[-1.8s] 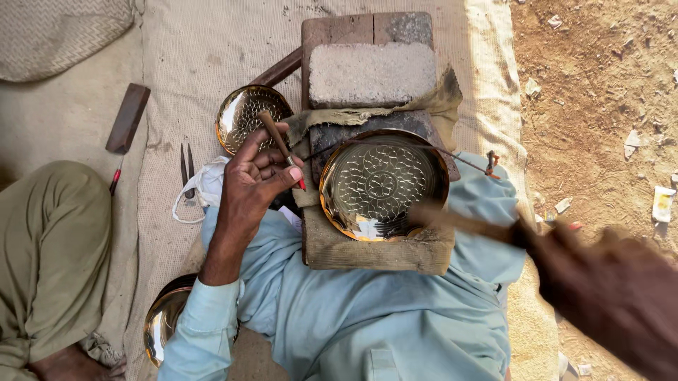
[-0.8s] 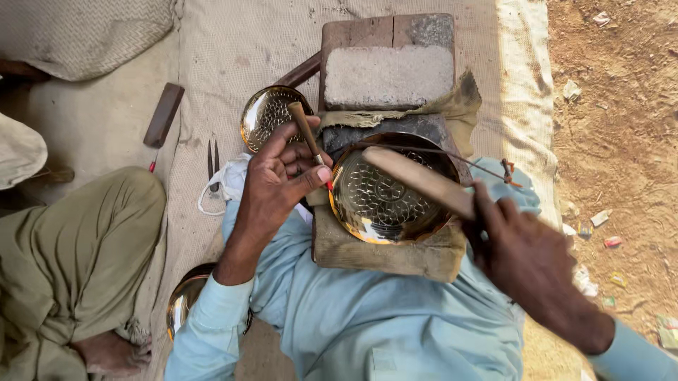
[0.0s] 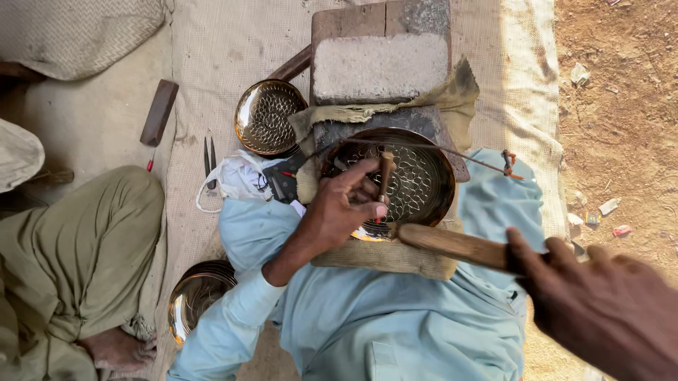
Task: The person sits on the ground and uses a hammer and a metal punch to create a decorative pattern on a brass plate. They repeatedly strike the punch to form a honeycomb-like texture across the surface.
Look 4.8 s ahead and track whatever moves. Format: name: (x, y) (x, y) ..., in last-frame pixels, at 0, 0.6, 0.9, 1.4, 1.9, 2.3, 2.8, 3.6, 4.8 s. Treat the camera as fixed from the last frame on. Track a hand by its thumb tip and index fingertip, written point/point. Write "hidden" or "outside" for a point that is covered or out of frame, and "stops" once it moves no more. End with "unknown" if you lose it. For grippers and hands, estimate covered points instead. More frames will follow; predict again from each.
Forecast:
wooden mallet stick: (477, 250) (536, 204) (530, 180) (492, 203) (495, 177) (395, 125) (455, 173) (504, 234) (426, 158)
metal punch with red tip: (383, 185) (425, 208) (421, 203) (419, 210) (377, 205) (376, 208) (398, 206) (433, 220) (379, 210)
left hand: (383, 210)/(386, 164) (410, 223)/(434, 186) (405, 221)/(428, 183) (405, 224)/(424, 184) (397, 219)/(373, 188) (394, 221)/(365, 192) (402, 221)/(390, 182) (416, 235)/(445, 198) (398, 222)/(373, 199)
right hand: (537, 284)/(525, 227) (535, 236)/(548, 210) (533, 215)/(544, 187) (529, 234)/(530, 200) (523, 210)/(526, 176) (458, 162)/(445, 127) (523, 192)/(516, 166) (523, 263)/(538, 241) (499, 163)/(477, 134)

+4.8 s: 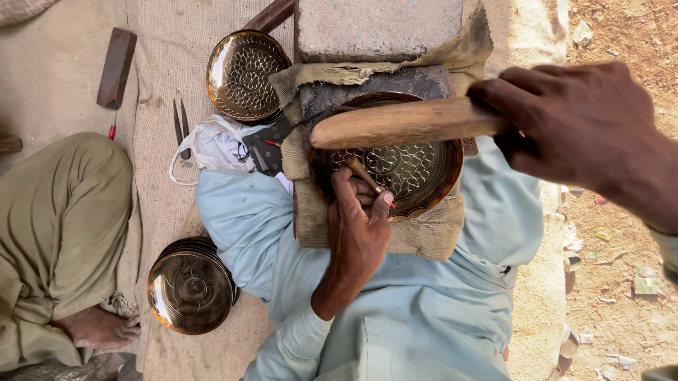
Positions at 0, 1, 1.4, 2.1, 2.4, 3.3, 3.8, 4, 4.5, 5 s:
wooden mallet stick: (424, 121) (501, 163) (506, 158) (467, 164) (491, 196) (411, 134) (415, 135) (450, 158) (483, 198) (518, 195)
metal punch with red tip: (370, 181) (428, 178) (388, 163) (400, 171) (416, 184) (357, 180) (377, 177) (389, 181) (426, 188) (431, 192)
left hand: (390, 194)/(362, 169) (411, 200)/(431, 156) (387, 190)/(391, 143) (387, 194)/(409, 146) (398, 198)/(431, 162) (376, 192)/(347, 159) (383, 192)/(369, 150) (388, 195)/(389, 149) (401, 206)/(437, 168) (395, 203)/(448, 171)
right hand: (508, 128)/(485, 92) (525, 203)/(538, 174) (480, 203)/(505, 177) (452, 204)/(474, 182) (489, 220)/(509, 195) (483, 149)/(471, 111) (492, 159)/(491, 131) (510, 191)/(512, 161) (489, 242)/(508, 217) (500, 231)/(531, 208)

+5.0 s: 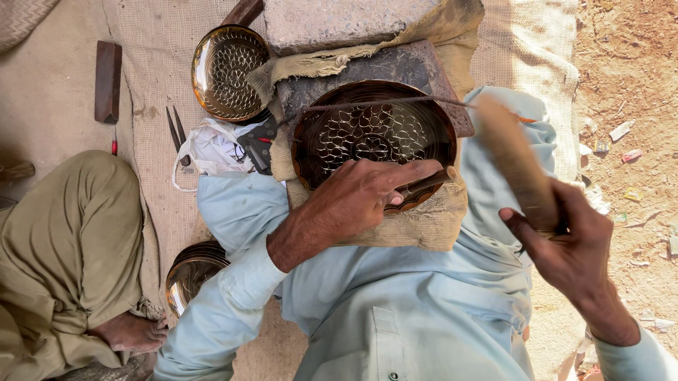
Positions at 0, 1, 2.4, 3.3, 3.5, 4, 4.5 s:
wooden mallet stick: (524, 175) (351, 95) (521, 157) (403, 103) (411, 107) (530, 135) (549, 182)
metal punch with red tip: (424, 184) (347, 183) (415, 168) (359, 172) (370, 167) (416, 160) (442, 177)
left hand: (388, 197)/(439, 161) (372, 190)/(337, 172) (392, 187)/(418, 143) (380, 184)/(349, 161) (386, 177)/(359, 144) (400, 182)/(419, 137) (425, 198)/(464, 160)
right hand: (507, 214)/(539, 187) (456, 135)/(431, 88) (530, 197)/(555, 166) (487, 110)/(456, 73) (500, 115)/(485, 84) (553, 184)/(557, 146) (543, 206)/(571, 194)

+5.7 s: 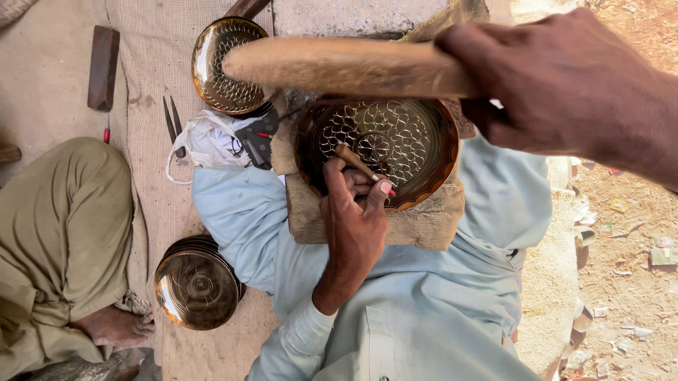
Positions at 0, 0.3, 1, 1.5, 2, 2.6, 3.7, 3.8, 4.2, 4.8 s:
wooden mallet stick: (371, 68) (423, 110) (567, 163) (623, 172) (494, 139) (389, 93) (545, 165) (601, 169) (531, 144) (414, 104)
metal punch with red tip: (364, 169) (386, 167) (440, 179) (450, 186) (409, 170) (371, 170) (454, 180) (457, 184) (438, 174) (378, 169)
left hand: (388, 180)/(359, 161) (394, 181)/(375, 140) (415, 194)/(449, 158) (429, 202)/(480, 172) (414, 183)/(427, 139) (394, 184)/(368, 159) (432, 197)/(469, 163) (431, 198)/(473, 167) (417, 185)/(450, 154) (398, 179)/(372, 159)
right hand: (496, 104)/(470, 64) (513, 120)/(497, 93) (536, 200)/(553, 173) (550, 194)/(587, 176) (543, 167)/(548, 123) (487, 115)/(475, 78) (565, 195)/(593, 176) (566, 192)/(598, 173) (548, 174)/(563, 137) (505, 108)/(485, 64)

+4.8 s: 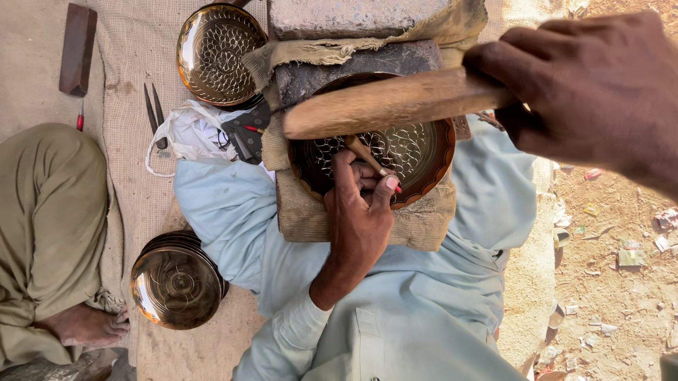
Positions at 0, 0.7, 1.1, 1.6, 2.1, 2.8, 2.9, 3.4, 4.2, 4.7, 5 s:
wooden mallet stick: (413, 98) (476, 105) (479, 143) (444, 118) (491, 170) (485, 159) (524, 129) (440, 116) (442, 118) (504, 184) (508, 176)
metal punch with red tip: (374, 164) (409, 158) (414, 171) (339, 127) (412, 171) (414, 173) (409, 164) (344, 161) (374, 159) (423, 175) (425, 169)
left hand: (395, 175)/(369, 154) (410, 179)/(406, 135) (408, 182)/(416, 140) (345, 148)/(336, 91) (392, 185)/(426, 149) (385, 185)/(430, 149) (388, 181)/(424, 143) (366, 172)/(338, 142) (379, 175)/(369, 128) (397, 192)/(436, 156) (399, 186)/(443, 147)
right hand: (505, 106)/(486, 61) (548, 137)/(538, 91) (513, 177)/(527, 140) (428, 167)/(449, 151) (472, 205)/(497, 181) (498, 193)/(515, 165) (501, 184)/(513, 155) (500, 150)/(498, 112) (510, 141)/(515, 115) (491, 223)/(505, 199) (509, 210)/(532, 191)

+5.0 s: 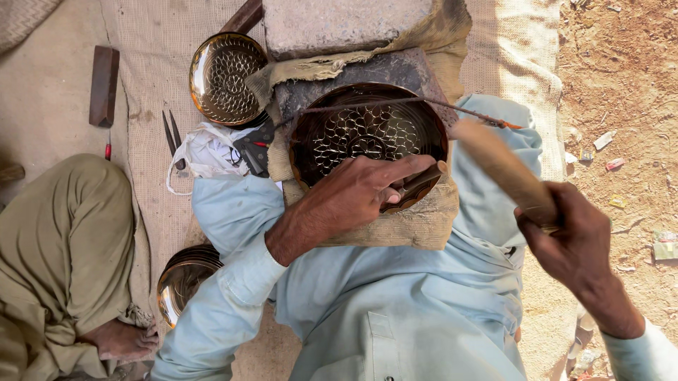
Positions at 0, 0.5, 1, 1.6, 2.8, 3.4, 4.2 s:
wooden mallet stick: (514, 180) (512, 134) (378, 87) (440, 139) (531, 141) (361, 87) (491, 159)
metal punch with red tip: (421, 179) (402, 171) (349, 183) (383, 180) (413, 174) (351, 182) (407, 180)
left hand: (398, 197)/(436, 157) (387, 187)/(406, 144) (373, 193)/(339, 168) (387, 190)/(373, 151) (397, 188)/(416, 149) (376, 189)/(341, 169) (400, 194)/(408, 151)
right hand: (518, 214)/(540, 193) (522, 180)/(538, 146) (462, 124)/(449, 80) (515, 164)/(508, 127) (531, 183)/(538, 145) (460, 112)/(435, 68) (541, 195)/(541, 156)

